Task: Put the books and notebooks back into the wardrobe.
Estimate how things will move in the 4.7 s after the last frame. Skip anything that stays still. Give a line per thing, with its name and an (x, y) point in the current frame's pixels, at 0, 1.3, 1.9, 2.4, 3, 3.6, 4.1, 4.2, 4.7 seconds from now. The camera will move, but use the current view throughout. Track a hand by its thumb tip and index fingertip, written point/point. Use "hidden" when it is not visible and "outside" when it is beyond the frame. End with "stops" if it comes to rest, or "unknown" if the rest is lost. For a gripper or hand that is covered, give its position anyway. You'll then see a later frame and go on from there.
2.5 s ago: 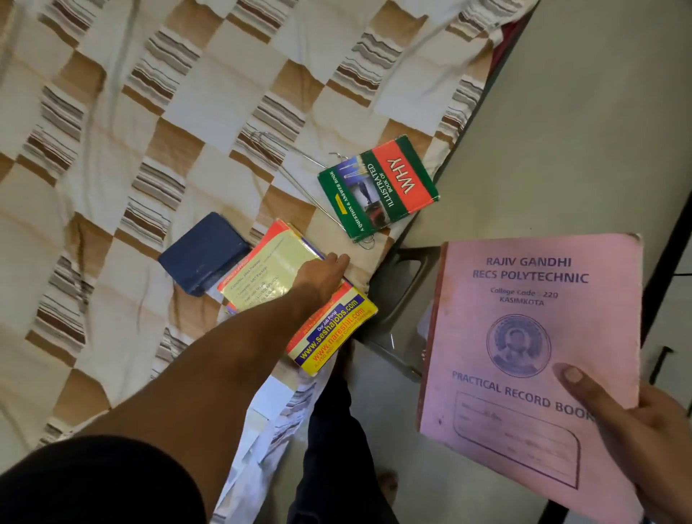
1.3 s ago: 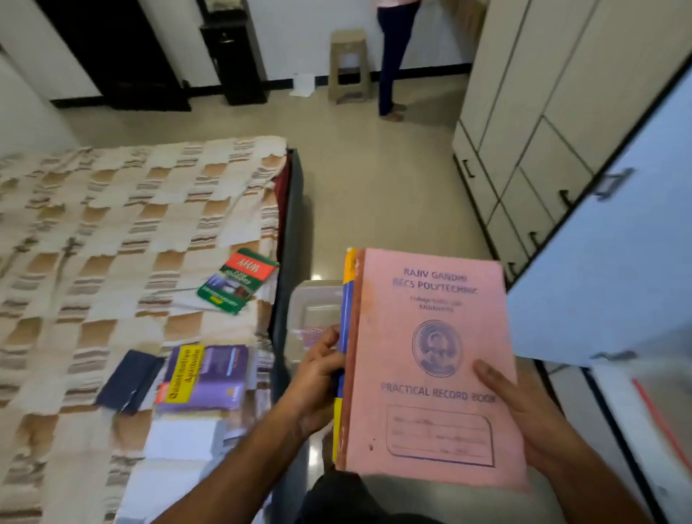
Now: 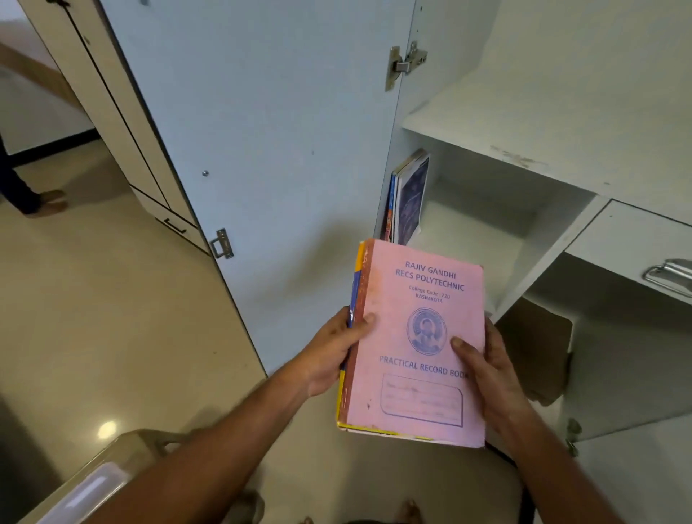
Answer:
pink practical record book: (416, 344) (440, 223) (425, 209) (422, 211) (423, 213) (422, 209) stops
yellow, orange and blue book: (353, 324) (406, 223) (401, 213) (395, 190) (404, 221) stops
left hand: (373, 318)/(379, 317) (422, 233)/(413, 223) (416, 223)/(401, 214) (409, 217)/(397, 209) (401, 236)/(394, 231) (395, 268)/(384, 261) (340, 345)/(334, 339) (300, 407)/(295, 403) outside
right hand: (455, 343)/(467, 319) (462, 209)/(461, 205) (441, 201)/(436, 198) (427, 244)/(434, 241) (426, 238)/(430, 237) (415, 245)/(412, 245) (385, 304)/(380, 303) (353, 342)/(351, 345) outside

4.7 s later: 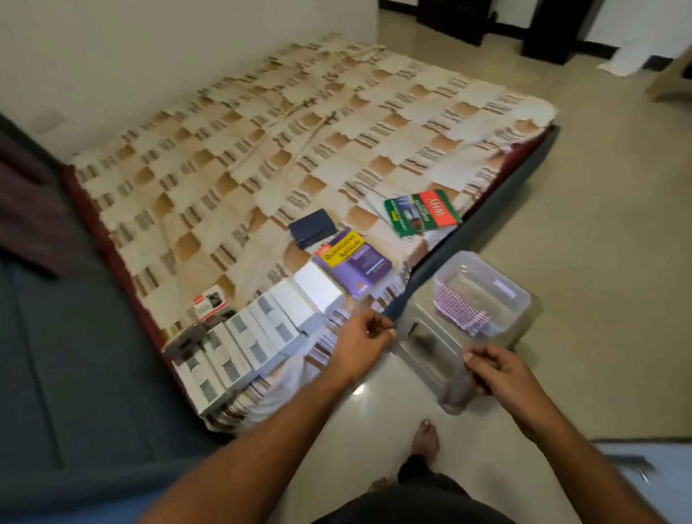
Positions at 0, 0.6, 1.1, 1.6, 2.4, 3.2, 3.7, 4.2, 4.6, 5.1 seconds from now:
green and red Illustrated Book of Why: (422, 213) (422, 213) (422, 213) (422, 213) (419, 210) outside outside hidden outside outside
left hand: (388, 332)/(387, 330) (359, 280)/(354, 279) (342, 260)/(336, 265) (352, 238)/(352, 238) (387, 180)/(393, 191) outside outside outside outside outside
right hand: (464, 356)/(457, 354) (420, 263)/(415, 265) (394, 229)/(389, 231) (413, 217)/(413, 220) (428, 192)/(423, 200) outside outside unknown

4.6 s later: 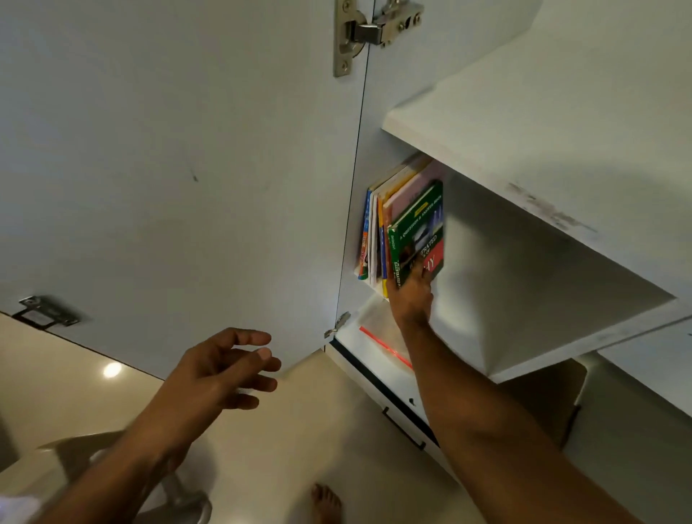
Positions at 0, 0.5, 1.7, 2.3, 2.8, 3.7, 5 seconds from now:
purple Quantitative Aptitude book: outside outside outside outside outside outside (443, 310)
left hand: (263, 350)/(271, 339) (305, 342)/(294, 331) outside outside outside outside (323, 414)/(321, 373)
right hand: (383, 275)/(416, 261) (387, 292)/(410, 281) outside outside outside outside (494, 258)/(463, 274)

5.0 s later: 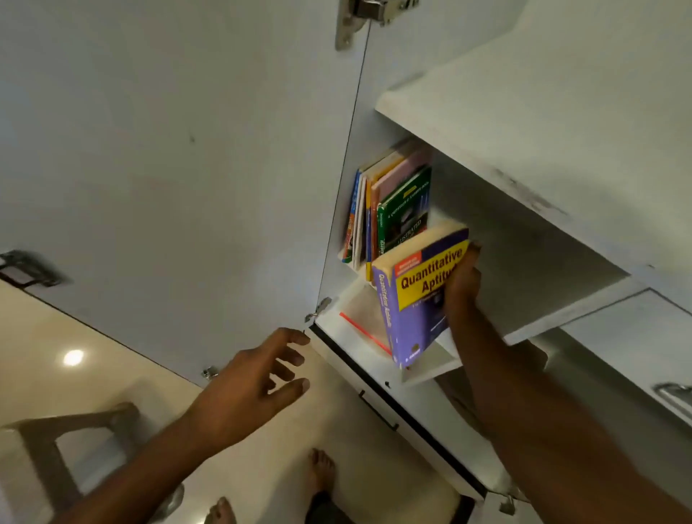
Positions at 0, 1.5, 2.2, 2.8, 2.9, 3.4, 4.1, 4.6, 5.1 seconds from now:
purple Quantitative Aptitude book: (424, 292) (416, 236) hidden hidden hidden hidden hidden hidden hidden
left hand: (311, 380)/(311, 342) (332, 368)/(326, 337) outside unknown
right hand: (473, 243)/(444, 258) (425, 272)/(427, 273) outside outside outside outside outside unknown

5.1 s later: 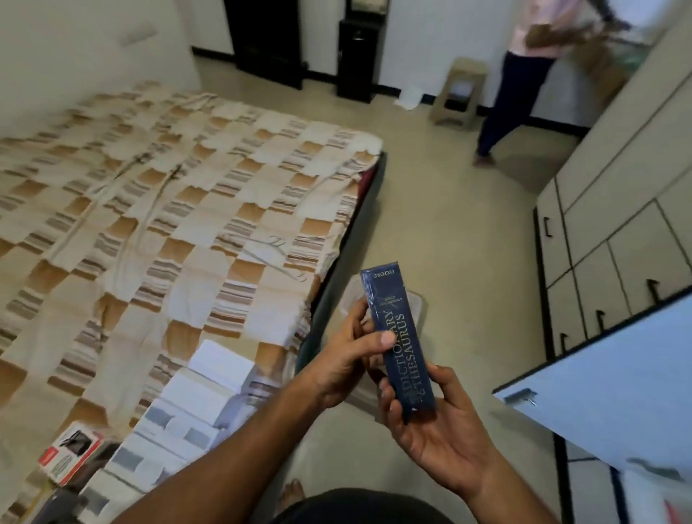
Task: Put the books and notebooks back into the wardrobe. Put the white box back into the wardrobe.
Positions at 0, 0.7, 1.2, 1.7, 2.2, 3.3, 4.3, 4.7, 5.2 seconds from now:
dark blue dictionary: (397, 340) outside outside outside outside outside hidden hidden hidden
left hand: (403, 348)/(392, 309) outside outside outside outside outside (400, 399)/(389, 401) (275, 403)/(270, 407) (228, 407)/(225, 411)
right hand: (419, 374)/(369, 368) outside outside outside outside outside (443, 438)/(457, 434) (316, 419)/(320, 411) (269, 369)/(268, 362)

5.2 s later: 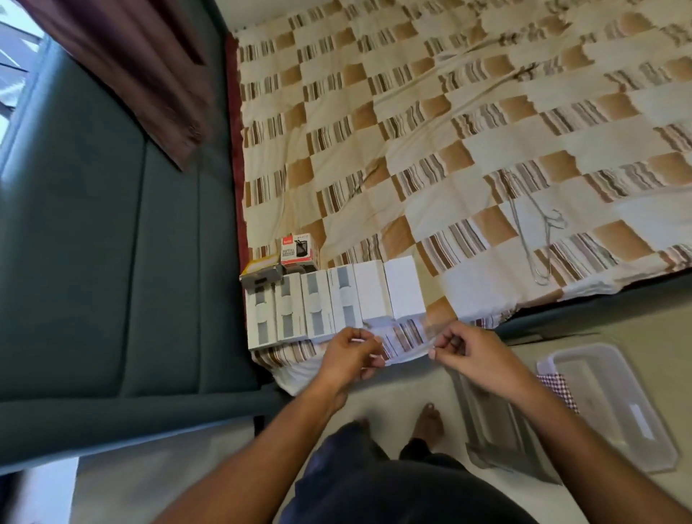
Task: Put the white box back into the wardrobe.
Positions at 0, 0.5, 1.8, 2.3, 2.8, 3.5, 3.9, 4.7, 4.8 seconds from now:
plain white box: (404, 286) (404, 286) (572, 364) hidden hidden hidden hidden hidden hidden
plain white box: (372, 292) (372, 292) (511, 304) hidden hidden hidden hidden hidden hidden
left hand: (378, 343)/(374, 343) (370, 303)/(378, 329) (488, 324)/(480, 319) unknown
right hand: (432, 355)/(436, 349) (419, 319)/(427, 323) (545, 399)/(546, 404) unknown

